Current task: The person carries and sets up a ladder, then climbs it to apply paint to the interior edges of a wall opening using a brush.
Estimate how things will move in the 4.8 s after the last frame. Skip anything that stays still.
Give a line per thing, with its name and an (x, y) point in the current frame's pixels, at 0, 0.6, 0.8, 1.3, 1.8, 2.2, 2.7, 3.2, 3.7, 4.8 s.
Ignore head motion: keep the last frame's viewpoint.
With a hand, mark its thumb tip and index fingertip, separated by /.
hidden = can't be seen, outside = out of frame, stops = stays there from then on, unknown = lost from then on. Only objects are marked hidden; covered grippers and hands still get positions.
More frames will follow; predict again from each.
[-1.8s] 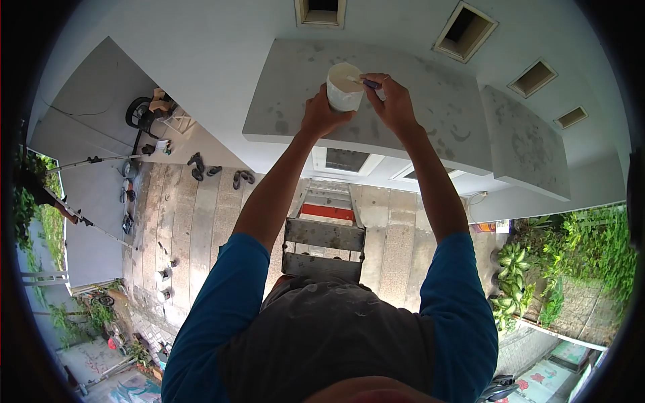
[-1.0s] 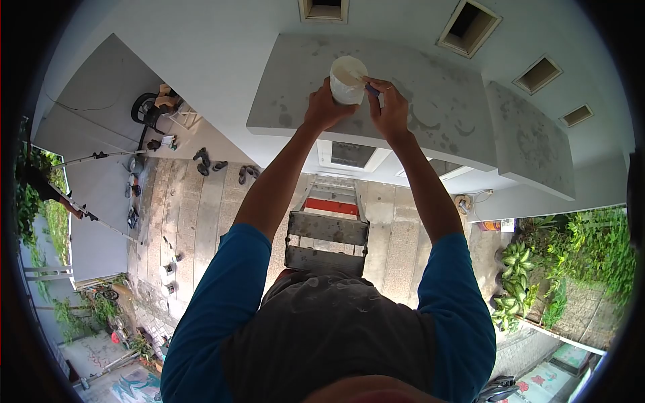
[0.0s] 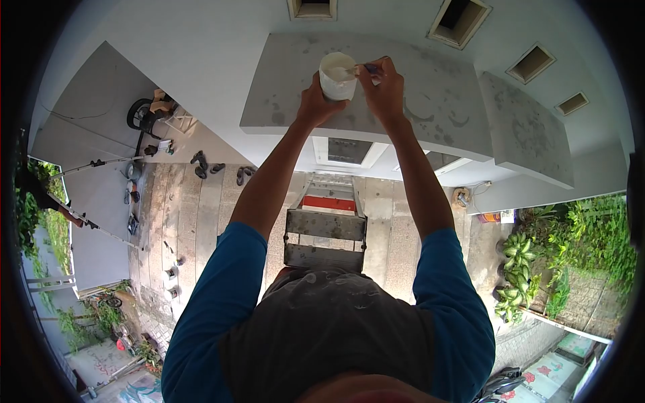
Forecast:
white plastic paint cup: (338, 77) (338, 79) (338, 79) (334, 76) (318, 74) (295, 69) (290, 67) (281, 65) stops
paintbrush with purple handle: (359, 70) (352, 67) (359, 65) (368, 68) (350, 66) (326, 54) (317, 59) (322, 9) outside outside
left hand: (348, 103)/(327, 71) (347, 103)/(328, 72) (347, 103)/(328, 72) (344, 102)/(323, 68) (329, 98)/(307, 67) (307, 91)/(285, 65) (302, 89)/(280, 63) (296, 83)/(272, 62) stops
right hand: (359, 67)/(368, 68) (357, 73)/(361, 66) (366, 67)/(371, 63) (394, 55)/(393, 59) (378, 51)/(369, 60) (358, 43)/(348, 50) (336, 52)/(330, 58) (345, 8)/(340, 12) outside outside

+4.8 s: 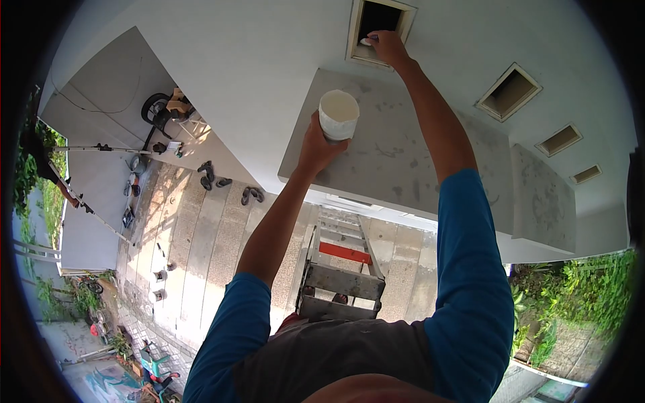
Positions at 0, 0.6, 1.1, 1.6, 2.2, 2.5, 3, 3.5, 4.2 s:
paintbrush with purple handle: (369, 40) (368, 34) (363, 23) (363, 31) (357, 49) (361, 46) (364, 34) (363, 34) (359, 60)
right hand: (365, 39)/(368, 36) (369, 36)/(370, 32) (363, 42)/(363, 33) (361, 35)/(364, 30) (357, 62)/(358, 54) (359, 49)/(363, 46) (362, 48)/(364, 39) (361, 38)/(364, 32) (358, 65)/(360, 61)

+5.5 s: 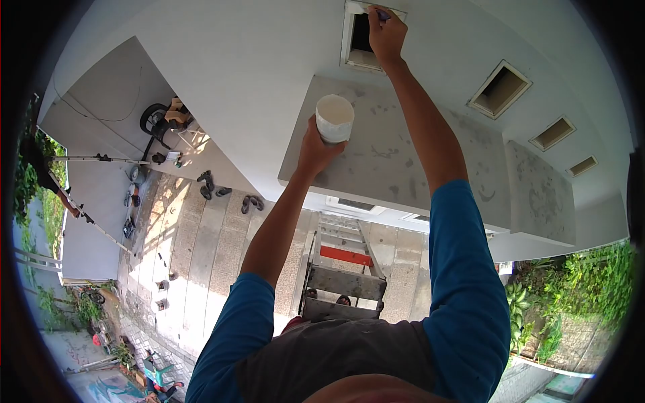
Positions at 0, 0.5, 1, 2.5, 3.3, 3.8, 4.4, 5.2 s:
paintbrush with purple handle: (369, 11) (383, 13) (377, 14) (359, 48) (354, 54) (360, 40) (356, 59) (354, 65)
right hand: (368, 9)/(370, 10) (386, 11)/(387, 12) (381, 14)/(382, 13) (355, 54)/(357, 47) (352, 55)/(354, 51) (356, 45)/(358, 40) (350, 60)/(353, 56) (353, 65)/(355, 60)

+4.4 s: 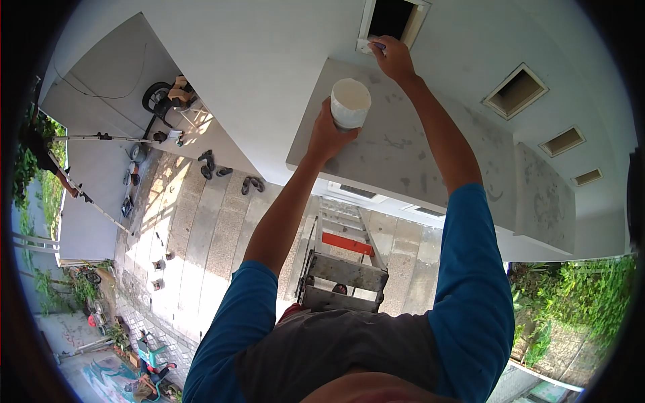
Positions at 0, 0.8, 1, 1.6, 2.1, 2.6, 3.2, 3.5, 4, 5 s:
white plastic paint cup: (350, 103) (350, 104) (349, 104) (352, 106) (408, 108) (460, 125) (457, 121) stops
paintbrush with purple handle: (375, 44) (373, 51) (388, 18) (447, 114) (486, 222) (491, 233) (468, 176) (414, 87) (399, 57) (399, 61)
left hand: (360, 128)/(338, 98) (360, 130)/(337, 97) (359, 129)/(337, 99) (361, 129)/(339, 99) (405, 133)/(390, 96) (452, 149)/(445, 109) (385, 94)/(382, 85) (362, 85)/(360, 81) stops
right hand: (370, 45)/(373, 41) (372, 50)/(374, 45) (383, 27)/(387, 19) (469, 128)/(461, 120) (497, 244)/(493, 233) (503, 254)/(500, 243) (487, 197)/(480, 185) (431, 93)/(425, 90) (402, 54)/(403, 56) (398, 62)/(401, 63)

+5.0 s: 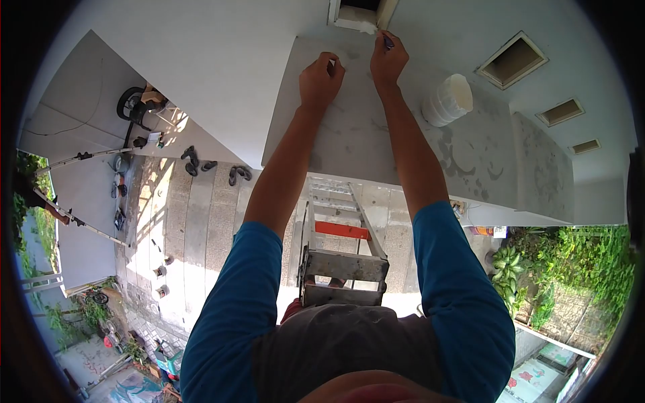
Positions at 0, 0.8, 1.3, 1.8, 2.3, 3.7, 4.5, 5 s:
paintbrush with purple handle: (379, 32) outside (348, 25) (350, 19) outside (342, 17) (335, 16) (340, 11)
left hand: (340, 63)/(335, 59) (322, 55)/(318, 55) stops
right hand: (378, 33)/(382, 33) outside (346, 29)/(347, 23) (348, 26)/(349, 18) (352, 4)/outside (333, 17)/(335, 16) (329, 16)/(331, 14) (334, 11)/(336, 8)

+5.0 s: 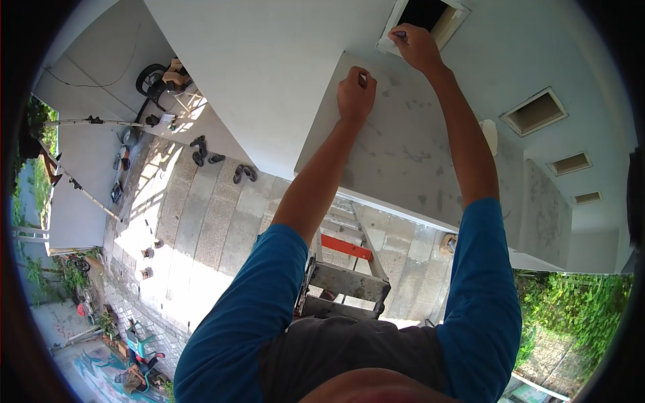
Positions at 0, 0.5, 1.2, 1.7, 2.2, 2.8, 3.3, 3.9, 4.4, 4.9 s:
paintbrush with purple handle: (395, 37) (398, 35) (399, 30) (405, 23) (427, 5) (395, 48) (403, 49) (406, 35) (408, 56) (420, 63)
right hand: (390, 36)/(391, 33) (391, 33)/(392, 31) (394, 28)/(396, 26) (402, 32)/(404, 29) (421, 4)/(425, 1) (392, 49)/(395, 45) (401, 54)/(404, 50) (406, 43)/(410, 38) (407, 58)/(409, 56) (423, 64)/(423, 63)

